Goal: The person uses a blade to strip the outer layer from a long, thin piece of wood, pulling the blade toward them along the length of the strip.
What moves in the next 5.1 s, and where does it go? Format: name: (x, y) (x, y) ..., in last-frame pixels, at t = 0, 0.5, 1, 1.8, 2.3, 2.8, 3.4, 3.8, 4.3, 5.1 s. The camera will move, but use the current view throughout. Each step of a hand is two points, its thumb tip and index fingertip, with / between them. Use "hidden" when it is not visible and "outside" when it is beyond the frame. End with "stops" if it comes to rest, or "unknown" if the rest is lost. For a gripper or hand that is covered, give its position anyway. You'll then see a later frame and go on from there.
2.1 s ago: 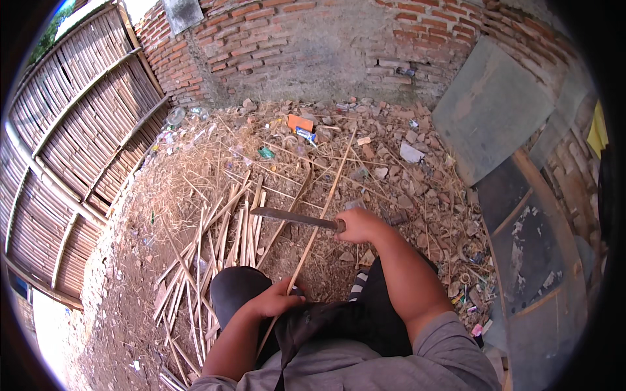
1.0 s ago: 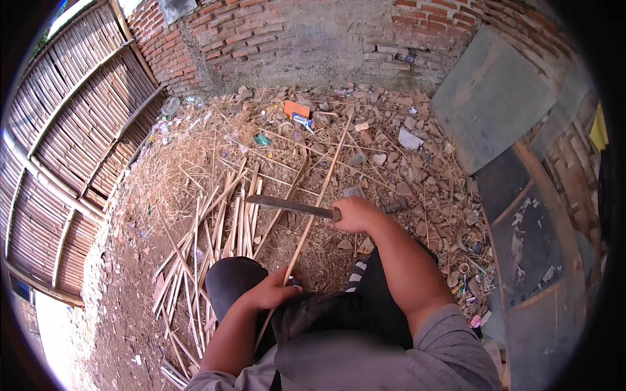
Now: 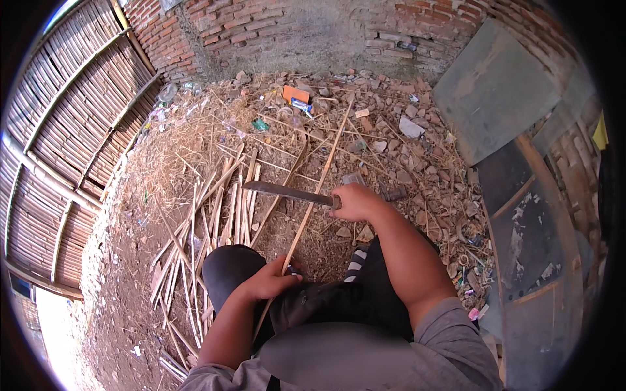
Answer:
machete: (293, 194) (293, 195) (285, 213) (303, 179) (288, 204) (278, 220) (290, 198) (299, 181) (306, 176) (303, 176)
right hand: (332, 216)/(338, 204) (333, 219)/(336, 204) (333, 224)/(335, 213) (340, 205)/(342, 193) (332, 219)/(330, 207) (326, 228)/(325, 216) (331, 218)/(334, 206) (339, 208)/(342, 197) stops

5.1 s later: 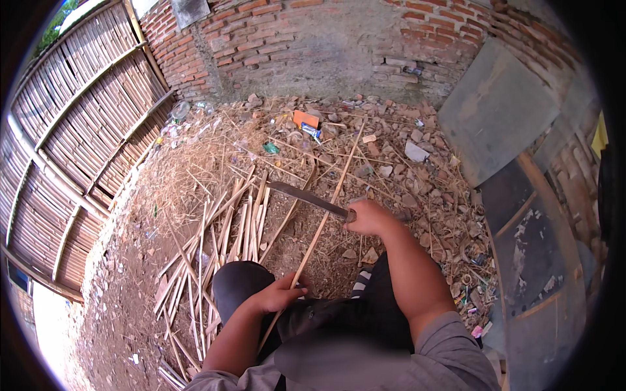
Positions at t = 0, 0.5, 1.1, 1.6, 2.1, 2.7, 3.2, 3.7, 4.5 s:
machete: (312, 198) (307, 210) (301, 219) (305, 206) (303, 214) stops
right hand: (348, 227)/(351, 218) (343, 234)/(346, 223) (339, 239)/(343, 227) stops

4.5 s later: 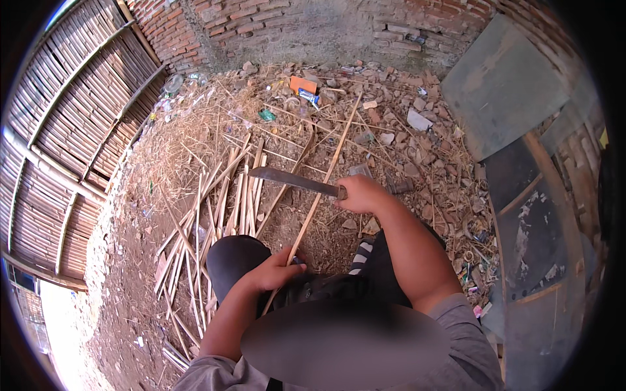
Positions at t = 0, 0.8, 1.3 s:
machete: (299, 182) (298, 190) (294, 197)

